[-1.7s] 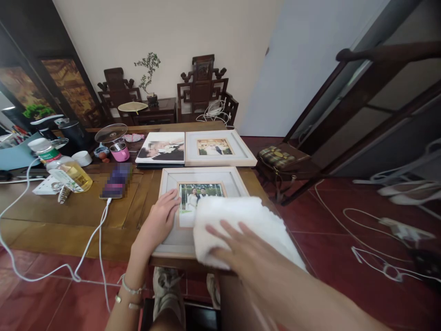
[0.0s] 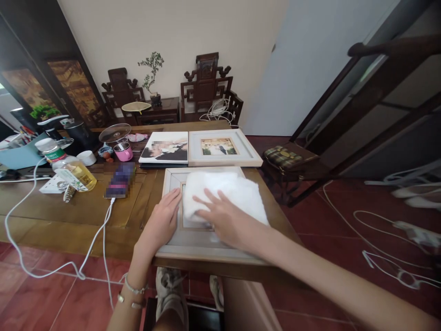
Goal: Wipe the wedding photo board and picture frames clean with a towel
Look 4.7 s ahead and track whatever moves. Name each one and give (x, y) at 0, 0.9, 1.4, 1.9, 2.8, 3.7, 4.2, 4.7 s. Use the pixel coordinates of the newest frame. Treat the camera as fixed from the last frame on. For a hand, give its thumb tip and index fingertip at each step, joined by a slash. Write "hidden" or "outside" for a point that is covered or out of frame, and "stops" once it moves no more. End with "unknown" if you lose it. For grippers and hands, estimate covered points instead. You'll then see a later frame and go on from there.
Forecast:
white towel: (224, 198) (219, 194) (220, 222) (215, 223) (191, 173) (244, 222) (242, 197) (235, 190)
left hand: (177, 208)/(185, 193) (170, 213)/(184, 192) (176, 205)/(181, 189) (174, 201)/(173, 183) (170, 212)/(186, 199) (169, 212)/(183, 193) stops
right hand: (220, 225)/(194, 216) (214, 218)/(189, 212) (210, 253)/(182, 239) (210, 259)/(184, 251) (190, 190)/(172, 189) (244, 254)/(209, 242) (236, 220)/(209, 212) (226, 210)/(202, 200)

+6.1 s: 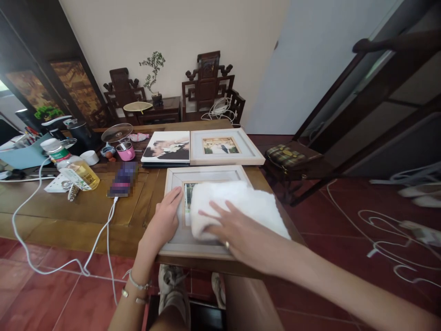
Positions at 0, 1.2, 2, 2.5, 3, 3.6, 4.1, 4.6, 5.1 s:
white towel: (237, 211) (234, 239) (216, 215) (243, 176) (237, 234) (227, 184) (236, 232) (242, 186) (232, 232)
left hand: (171, 212)/(184, 192) (172, 211)/(184, 192) (181, 203)/(182, 187) (180, 207)/(186, 194) stops
right hand: (231, 236)/(202, 230) (243, 275)/(199, 278) (223, 243)/(193, 250) (241, 197)/(220, 192) (234, 270)/(199, 259) (219, 205)/(199, 199) (248, 268)/(209, 266) (233, 206)/(213, 200) (230, 277)/(195, 265)

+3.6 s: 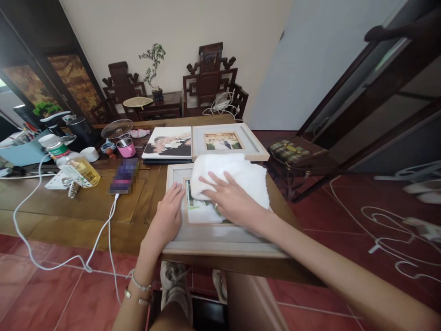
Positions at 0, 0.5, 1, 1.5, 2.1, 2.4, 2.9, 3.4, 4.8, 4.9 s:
white towel: (230, 180) (239, 229) (245, 182) (235, 229) (244, 186) (240, 236) (245, 175) (237, 252) (236, 168) (225, 170)
right hand: (222, 201)/(201, 196) (252, 266)/(212, 263) (237, 202)/(215, 196) (234, 274)/(198, 263) (234, 208)/(212, 201) (236, 277)/(200, 263) (240, 194)/(216, 186) (234, 300)/(201, 284) (223, 187)/(204, 178) (215, 189)/(196, 181)

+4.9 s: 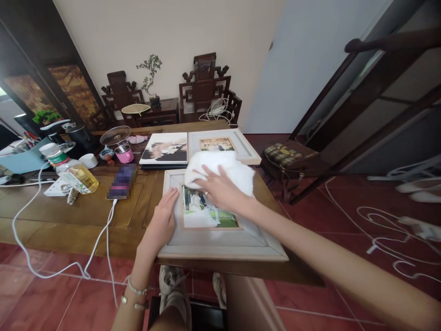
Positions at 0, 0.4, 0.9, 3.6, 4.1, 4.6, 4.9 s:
white towel: (220, 175) (250, 217) (273, 220) (268, 232) stops
picture frame with green garden wedding photo: (210, 207) (210, 207) (192, 211) (254, 140) (226, 147) (218, 145) (219, 143)
picture frame with golden-toned wedding photo: (217, 145) (217, 145) (217, 145) (157, 209) (167, 224) (168, 216) (169, 203)
left hand: (172, 208)/(181, 192) (168, 205)/(172, 186) (156, 214)/(153, 210) (104, 265)/(103, 244) (123, 266)/(122, 241) (125, 253)/(123, 236) (132, 237)/(129, 230)
right hand: (210, 193)/(192, 185) (272, 244)/(233, 240) (280, 244)/(254, 240) (306, 149)/(300, 143) (260, 146)/(255, 148) (245, 143)/(245, 144) (265, 163)/(267, 159)

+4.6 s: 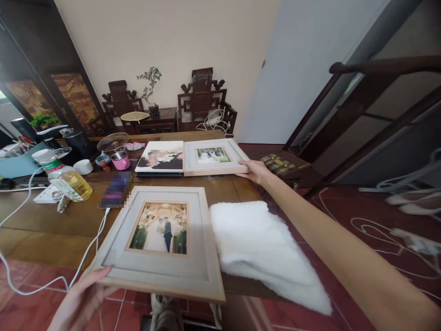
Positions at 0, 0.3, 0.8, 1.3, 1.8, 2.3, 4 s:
white towel: (263, 247) (263, 247) (253, 237) (254, 235) (257, 233) (240, 230) (230, 172)
picture frame with golden-toned wedding photo: (161, 227) (162, 214) (167, 211) (175, 205) stops
left hand: (114, 268)/(113, 249) (122, 250)/(120, 242) unknown
right hand: (239, 154)/(238, 155) (258, 174)/(259, 171) (289, 238)/(288, 230) (279, 217)/(283, 214) (261, 207)/(261, 198) (244, 200)/(247, 199) (305, 161)/(319, 161)

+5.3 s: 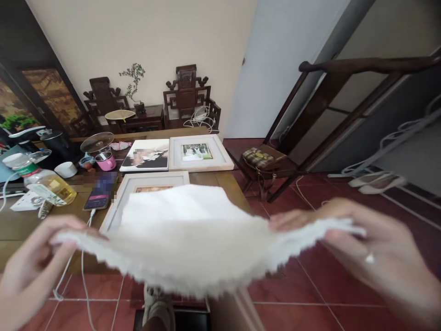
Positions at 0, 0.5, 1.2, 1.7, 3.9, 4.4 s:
white towel: (200, 234) (185, 227) (184, 222) (190, 174) (199, 224) (217, 205)
left hand: (80, 239)/(85, 224) (130, 200)/(132, 199) (133, 199)/(132, 201) (104, 176)/(105, 173) unknown
right hand: (318, 228)/(308, 232) (231, 202)/(236, 204) (218, 200)/(224, 199) (262, 163)/(259, 164) (244, 211)/(257, 185) (236, 178)/(249, 134)

